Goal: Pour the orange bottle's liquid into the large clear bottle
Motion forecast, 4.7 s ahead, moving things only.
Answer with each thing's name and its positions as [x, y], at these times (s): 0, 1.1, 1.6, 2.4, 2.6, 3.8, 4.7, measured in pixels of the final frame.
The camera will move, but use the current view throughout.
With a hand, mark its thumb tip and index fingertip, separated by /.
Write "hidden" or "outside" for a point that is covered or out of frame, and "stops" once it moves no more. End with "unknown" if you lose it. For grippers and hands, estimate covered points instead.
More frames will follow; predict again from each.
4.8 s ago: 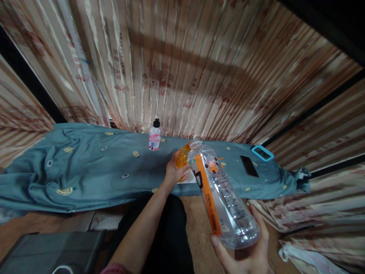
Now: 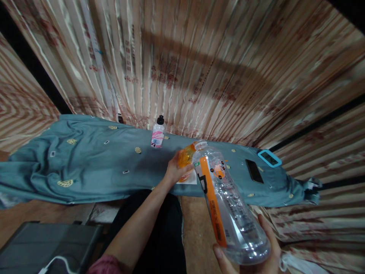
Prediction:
right hand: [215, 234]/[267, 218] [214, 235]/[266, 218] [214, 235]/[266, 218] [213, 236]/[266, 219] [213, 234]/[265, 218] [210, 241]/[271, 223] [215, 237]/[266, 223]

